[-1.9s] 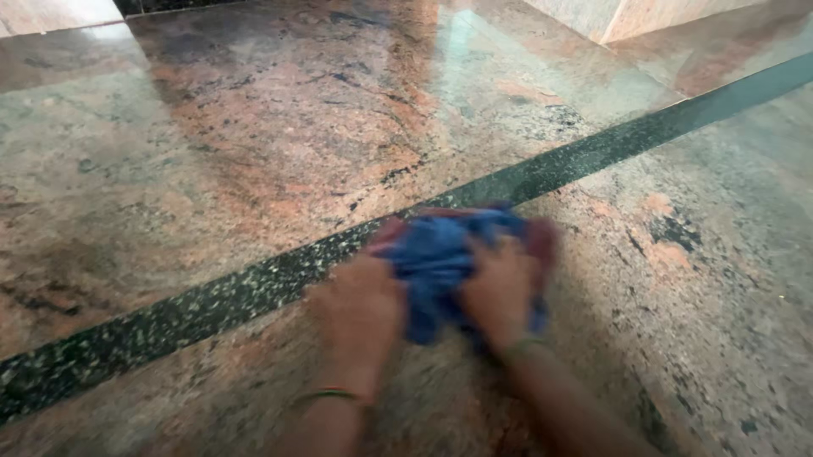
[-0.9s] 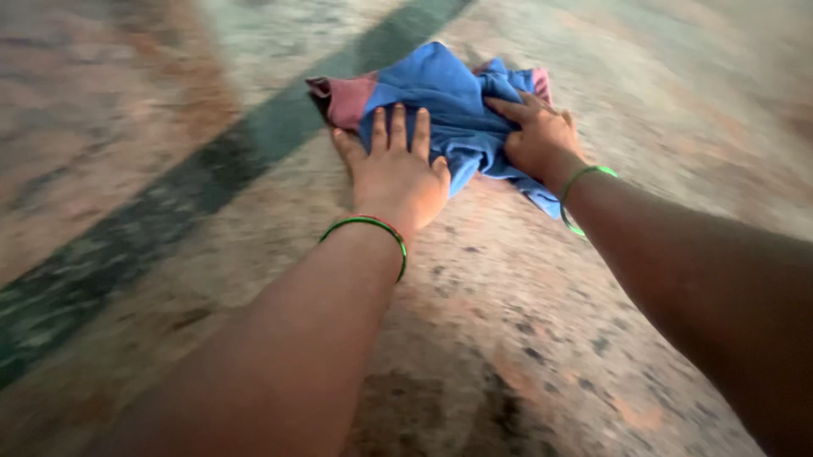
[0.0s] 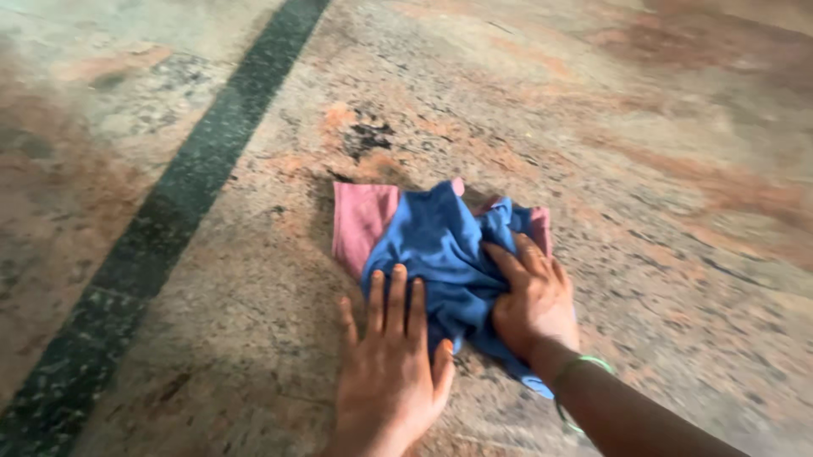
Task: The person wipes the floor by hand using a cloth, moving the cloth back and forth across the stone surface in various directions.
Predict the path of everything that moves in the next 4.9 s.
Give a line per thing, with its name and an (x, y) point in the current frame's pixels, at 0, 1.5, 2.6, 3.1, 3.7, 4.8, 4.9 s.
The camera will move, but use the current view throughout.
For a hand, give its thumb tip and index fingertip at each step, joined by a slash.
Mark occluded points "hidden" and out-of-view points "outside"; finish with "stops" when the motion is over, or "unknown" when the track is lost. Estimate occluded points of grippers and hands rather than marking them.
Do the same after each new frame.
blue and pink cloth: (442, 260) (423, 277) outside outside outside outside outside
left hand: (450, 348)/(414, 283) (427, 361)/(407, 307) outside outside outside outside outside
right hand: (510, 294)/(489, 245) (428, 319)/(425, 260) outside outside outside outside outside

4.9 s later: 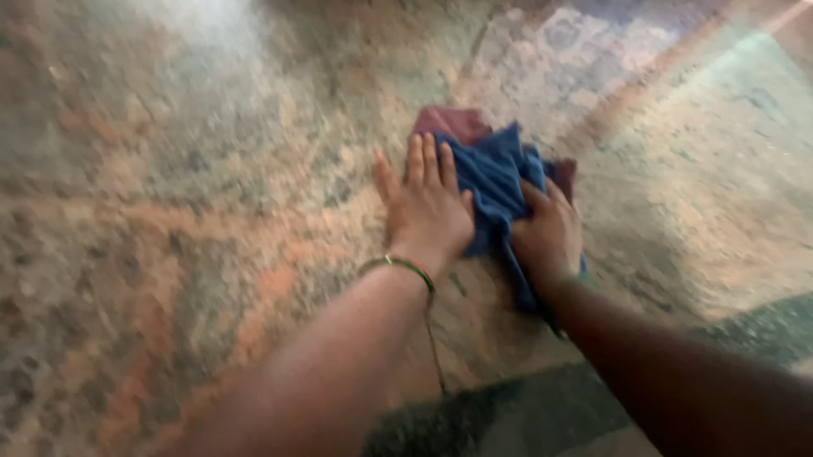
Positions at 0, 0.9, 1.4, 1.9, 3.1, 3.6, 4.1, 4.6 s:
blue and pink cloth: (493, 184) (36, 294) (195, 274) (207, 289) outside outside outside outside
left hand: (469, 192)/(441, 144) outside (180, 273)/(147, 238) (202, 322)/(128, 278) outside outside outside outside
right hand: (525, 216)/(511, 175) (124, 306)/(88, 232) (232, 290)/(197, 244) (266, 312)/(251, 258) outside outside outside outside

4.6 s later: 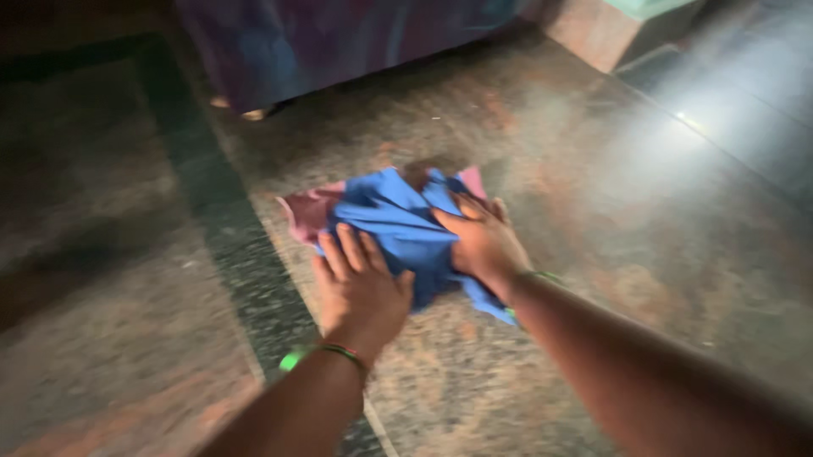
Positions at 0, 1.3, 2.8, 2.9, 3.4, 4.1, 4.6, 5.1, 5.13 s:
blue and pink cloth: (396, 231) (618, 226) (614, 336) (565, 326) (485, 290) (696, 285) (464, 297) (118, 400) (122, 402)
left hand: (408, 271)/(361, 229) (642, 264)/(599, 221) (546, 370)/(541, 326) (504, 360)/(494, 318) (442, 323)/(425, 288) (675, 310)/(657, 279) (393, 326)/(403, 305) (66, 380)/(64, 360) (79, 377)/(69, 356)
right hand: (453, 254)/(433, 210) (673, 257)/(670, 218) (633, 378)/(634, 333) (573, 362)/(584, 315) (513, 324)/(491, 301) (717, 332)/(734, 296) (485, 315)/(490, 272) (161, 418)/(116, 387) (170, 398)/(129, 378)

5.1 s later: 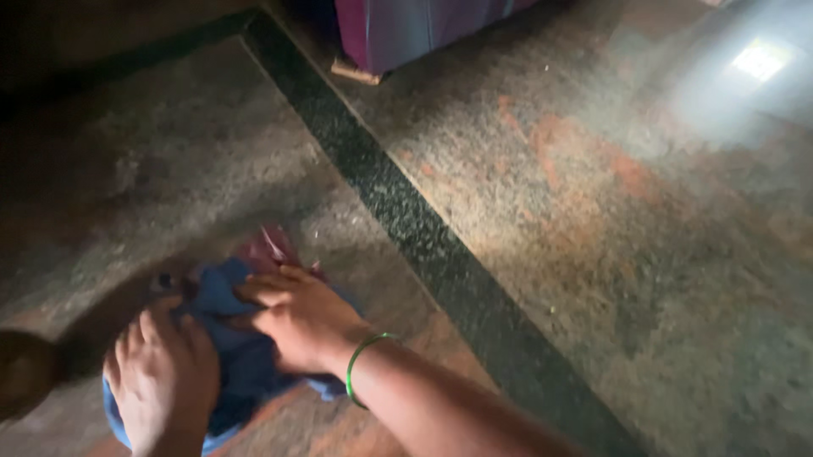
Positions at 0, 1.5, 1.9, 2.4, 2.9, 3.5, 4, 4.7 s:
blue and pink cloth: (231, 340) outside outside (747, 369) outside (734, 398) (479, 254) outside
left hand: (191, 318)/(179, 302) outside outside (765, 412)/(796, 358) outside (705, 412)/(721, 372) (465, 266)/(464, 223) outside
right hand: (273, 335)/(235, 317) outside outside (799, 443)/outside outside (737, 432)/(777, 395) (513, 300)/(519, 264) outside

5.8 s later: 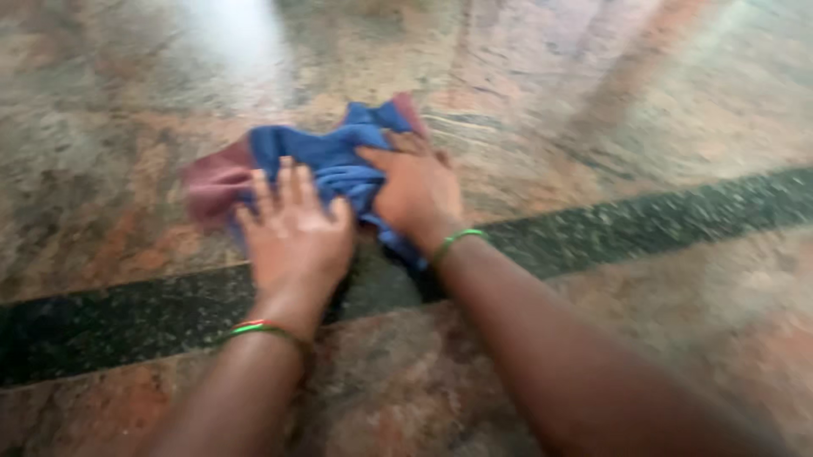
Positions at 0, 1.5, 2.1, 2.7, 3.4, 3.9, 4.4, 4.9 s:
blue and pink cloth: (324, 171) (500, 130) (725, 236) (737, 192) hidden hidden hidden hidden
left hand: (336, 199)/(291, 161) (494, 160)/(446, 121) (689, 292)/(672, 225) (630, 357)/(626, 283) outside unknown
right hand: (370, 183)/(360, 142) (518, 136)/(496, 110) (734, 246)/(715, 206) (735, 202)/(738, 147) outside unknown

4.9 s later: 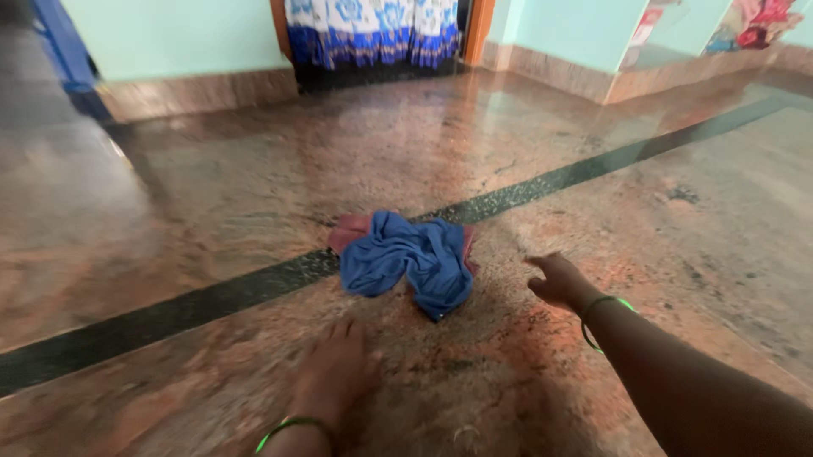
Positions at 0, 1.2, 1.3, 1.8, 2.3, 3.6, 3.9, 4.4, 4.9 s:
blue and pink cloth: (404, 258) (367, 303) (353, 335) outside outside (280, 327) (254, 419) outside outside
left hand: (379, 359)/(362, 324) (345, 313)/(354, 296) (332, 340)/(343, 320) outside outside/(306, 415) (318, 308)/(299, 280) (320, 380)/(299, 343) outside/(330, 456) outside/(348, 442)
right hand: (534, 286)/(527, 265) (403, 313)/(391, 276) (400, 334)/(384, 294) outside/(356, 421) outside/(342, 407) (328, 298)/(330, 264) (334, 364)/(335, 319) outside/(374, 417) outside/(385, 422)

